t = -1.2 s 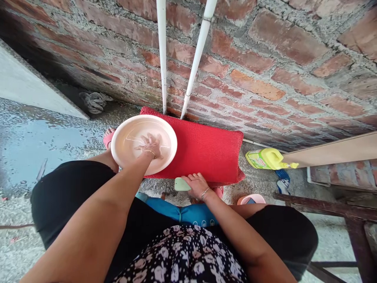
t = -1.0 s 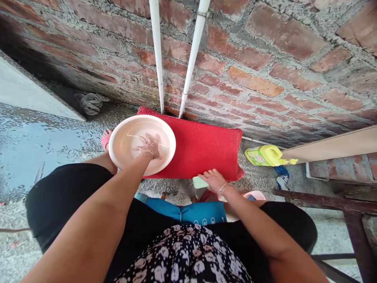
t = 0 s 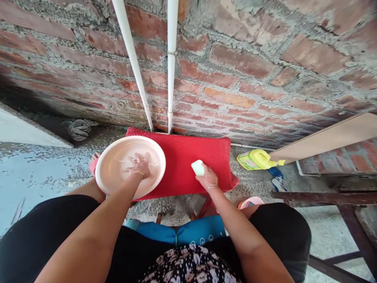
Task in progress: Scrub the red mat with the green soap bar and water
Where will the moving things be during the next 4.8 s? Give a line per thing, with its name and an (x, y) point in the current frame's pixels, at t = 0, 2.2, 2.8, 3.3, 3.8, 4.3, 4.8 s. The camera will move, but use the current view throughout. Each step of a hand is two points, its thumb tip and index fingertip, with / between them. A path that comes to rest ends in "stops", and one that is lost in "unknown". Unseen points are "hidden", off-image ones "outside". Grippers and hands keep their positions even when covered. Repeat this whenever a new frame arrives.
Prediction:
pale green soap bar: (199, 168) (225, 162) (195, 146) (226, 163) (167, 139) (228, 150) (207, 176)
right hand: (197, 177)/(202, 166) (219, 165)/(226, 161) (194, 155)/(198, 146) (223, 162)/(227, 164) (165, 147)/(169, 140) (222, 152)/(228, 151) (203, 181)/(208, 177)

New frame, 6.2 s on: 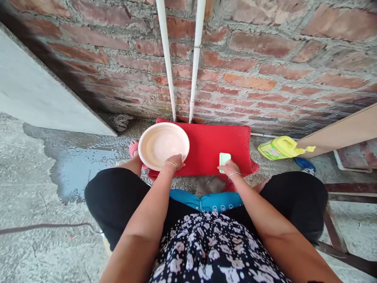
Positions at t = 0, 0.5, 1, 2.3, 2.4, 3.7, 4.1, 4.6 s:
pale green soap bar: (224, 160) (197, 153) (235, 158) (247, 170) (252, 171) (208, 149) (226, 149) (199, 145)
left hand: (184, 164)/(181, 158) (185, 155)/(182, 153) (189, 159)/(184, 154) (188, 156)/(184, 153) (188, 156)/(184, 152) (185, 162)/(182, 159) stops
right hand: (218, 167)/(225, 164) (192, 160)/(198, 155) (227, 165)/(233, 164) (242, 176)/(247, 172) (246, 175)/(252, 173) (207, 158)/(211, 152) (221, 152)/(226, 151) (198, 153)/(202, 147)

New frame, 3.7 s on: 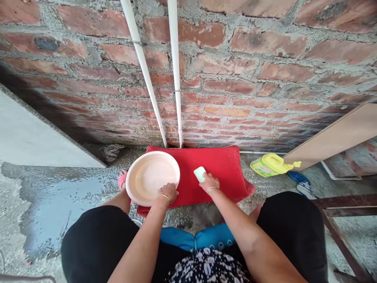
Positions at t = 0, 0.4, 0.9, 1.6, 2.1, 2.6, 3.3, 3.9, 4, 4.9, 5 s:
pale green soap bar: (201, 175) (219, 172) (191, 171) (204, 177) (238, 175) (211, 167) (180, 157) (227, 162) (236, 163) (252, 180) (238, 175)
left hand: (177, 193)/(174, 189) (176, 192)/(174, 184) (177, 192)/(175, 184) (175, 188)/(173, 178) stops
right hand: (201, 184)/(204, 177) (214, 176)/(219, 174) (191, 180)/(195, 173) (203, 186)/(205, 178) (233, 178)/(240, 176) (212, 176)/(213, 169) (183, 165)/(183, 158) unknown

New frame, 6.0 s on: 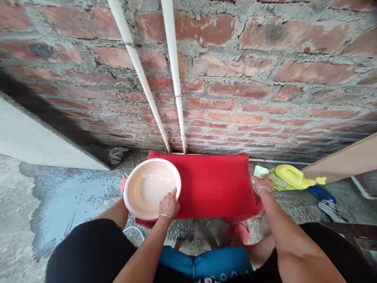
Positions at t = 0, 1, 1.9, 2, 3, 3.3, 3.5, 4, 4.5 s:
pale green soap bar: (260, 173) (230, 186) (258, 202) (260, 203) (264, 201) (208, 185) (189, 187) (183, 191) (183, 185)
left hand: (175, 201)/(175, 189) (181, 195)/(176, 189) (181, 193)/(176, 188) (181, 193)/(177, 188) (180, 192)/(175, 187) (177, 206)/(173, 194) (173, 208)/(171, 196) (189, 207)/(185, 194) (191, 191)/(181, 183)
right hand: (252, 175)/(260, 175) (223, 193)/(230, 193) unknown

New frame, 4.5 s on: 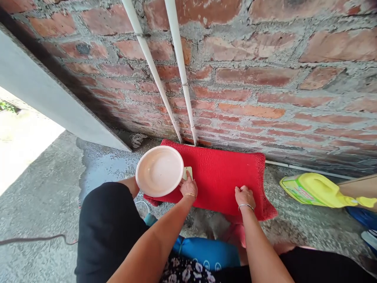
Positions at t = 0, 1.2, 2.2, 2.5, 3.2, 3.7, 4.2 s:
pale green soap bar: (187, 174) (204, 177) (192, 185) (216, 202) (195, 168) (209, 166) (208, 162)
left hand: (193, 180)/(186, 171) (207, 188)/(203, 175) (198, 196)/(193, 184) (212, 210)/(214, 195) (201, 175)/(194, 166) (212, 174)/(207, 165) (210, 169)/(205, 160)

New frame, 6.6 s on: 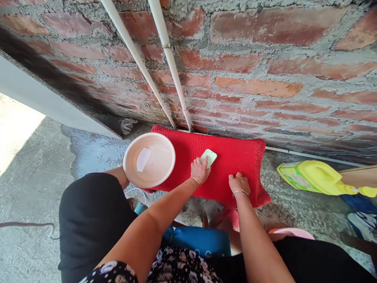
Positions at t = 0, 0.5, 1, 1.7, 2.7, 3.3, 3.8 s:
pale green soap bar: (207, 159) (207, 154) (210, 152) (201, 146) (196, 157) (212, 162) (216, 160)
left hand: (208, 166)/(204, 154) (209, 163)/(204, 152) (211, 159)/(207, 148) (206, 156)/(201, 146) (199, 167)/(194, 156) (210, 170)/(210, 158) (215, 167)/(214, 155)
right hand: (233, 175)/(236, 176) (233, 175)/(237, 176) (234, 175)/(237, 176) (233, 175)/(236, 176) (230, 168)/(235, 162) stops

